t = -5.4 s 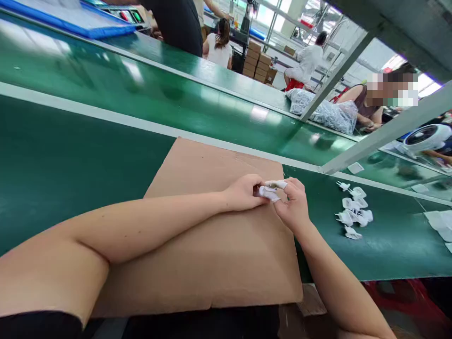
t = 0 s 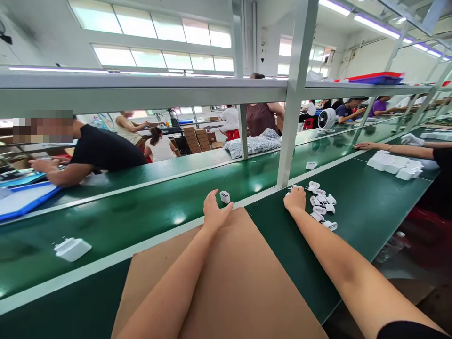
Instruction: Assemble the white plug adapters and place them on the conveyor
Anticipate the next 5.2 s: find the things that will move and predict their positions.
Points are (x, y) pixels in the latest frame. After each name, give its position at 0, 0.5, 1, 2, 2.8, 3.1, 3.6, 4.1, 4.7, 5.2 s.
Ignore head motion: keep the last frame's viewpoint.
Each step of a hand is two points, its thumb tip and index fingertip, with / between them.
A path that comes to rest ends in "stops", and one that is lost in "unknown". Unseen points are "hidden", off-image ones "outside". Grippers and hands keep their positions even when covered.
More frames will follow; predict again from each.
white adapter housing: (225, 197) (209, 203) (199, 205) (220, 259) (210, 261) (210, 263) (227, 261) (244, 251) (235, 250) (225, 228)
white pronged plug insert: (295, 188) (278, 196) (235, 224) (222, 240) (213, 257) (218, 256) (234, 251) (239, 243) (236, 244) (224, 222)
left hand: (230, 202)/(219, 190) (223, 204)/(208, 193) (211, 202)/(203, 202) (243, 258)/(237, 239) (242, 252)/(237, 251) (241, 253)/(237, 251) (242, 252)/(240, 248) (242, 251)/(239, 244) (243, 250)/(238, 251) (227, 228)/(224, 221)
right hand: (291, 194)/(292, 190) (277, 197)/(280, 190) (238, 221)/(238, 219) (237, 231)/(237, 211) (242, 242)/(231, 241) (244, 243)/(237, 244) (246, 244)/(234, 242) (263, 204)/(266, 190) (243, 241)/(236, 240) (262, 207)/(264, 194)

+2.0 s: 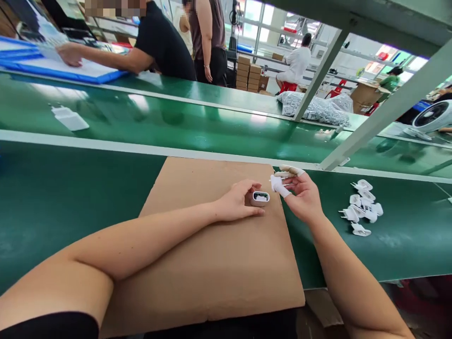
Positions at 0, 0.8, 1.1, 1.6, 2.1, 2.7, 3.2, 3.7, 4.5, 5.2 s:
white adapter housing: (260, 199) (247, 195) (249, 196) (267, 204) (280, 205) (272, 200) (263, 176) (233, 138) (202, 135) (202, 135)
white adapter housing: (343, 161) (343, 161) (343, 161) (343, 161) (343, 161) (343, 161) (343, 161) (343, 161) (273, 179) (259, 198)
white pronged plug insert: (277, 184) (253, 194) (257, 195) (269, 200) (272, 196) (271, 196) (262, 171) (232, 135) (202, 129) (202, 129)
white pronged plug insert: hidden hidden hidden hidden hidden hidden hidden hidden (298, 184) (276, 196)
left hand: (263, 210)/(263, 192) (263, 205)/(259, 201) (263, 205)/(259, 202) (265, 205)/(262, 201) (264, 204)/(262, 198) (266, 204)/(259, 202) (256, 179)/(255, 171) (236, 144)/(228, 132) (269, 185)/(271, 168) (266, 209)/(264, 198)
right hand: (273, 186)/(279, 167) (269, 197)/(260, 190) (270, 199)/(264, 196) (270, 201)/(261, 193) (303, 176)/(314, 164) (268, 197)/(262, 193) (300, 178)/(309, 167) (315, 189)/(317, 183) (293, 186)/(288, 173) (274, 200)/(274, 186)

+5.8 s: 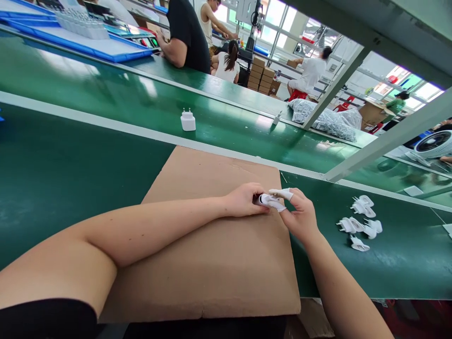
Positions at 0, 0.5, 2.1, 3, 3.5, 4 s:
white adapter housing: (263, 200) (265, 200) (278, 121) hidden hidden hidden
white pronged plug insert: (272, 201) (272, 198) (279, 116) hidden hidden hidden
right hand: (276, 200)/(271, 193) (277, 203)/(266, 198) (257, 199)/(267, 183) outside outside (340, 319)/(345, 311)

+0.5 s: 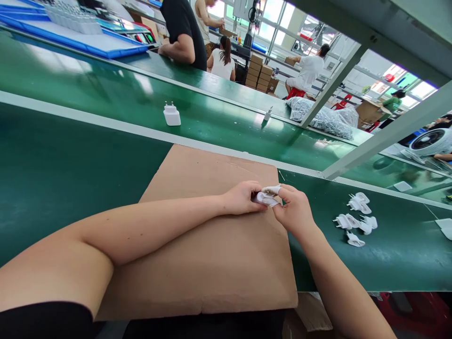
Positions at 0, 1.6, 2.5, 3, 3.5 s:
white adapter housing: (263, 198) (275, 119) hidden hidden hidden
white pronged plug insert: (270, 196) (276, 114) hidden hidden hidden
right hand: (275, 201)/(264, 196) (255, 197)/(265, 181) outside outside (336, 313)/(341, 306)

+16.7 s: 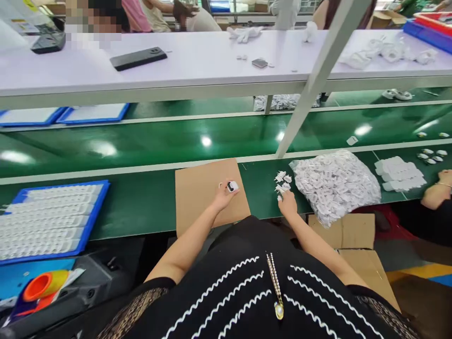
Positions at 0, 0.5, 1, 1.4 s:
white adapter housing: (232, 187) (209, 187) (218, 188) (222, 190)
white pronged plug insert: (282, 190) (277, 185) (236, 177) (231, 184)
left hand: (238, 190)/(235, 182) (212, 191)/(213, 180) (223, 188)/(222, 187) (226, 192)/(230, 188)
right hand: (280, 199)/(278, 193) (275, 186)/(273, 183) (238, 175)/(235, 172) (233, 183)/(234, 179)

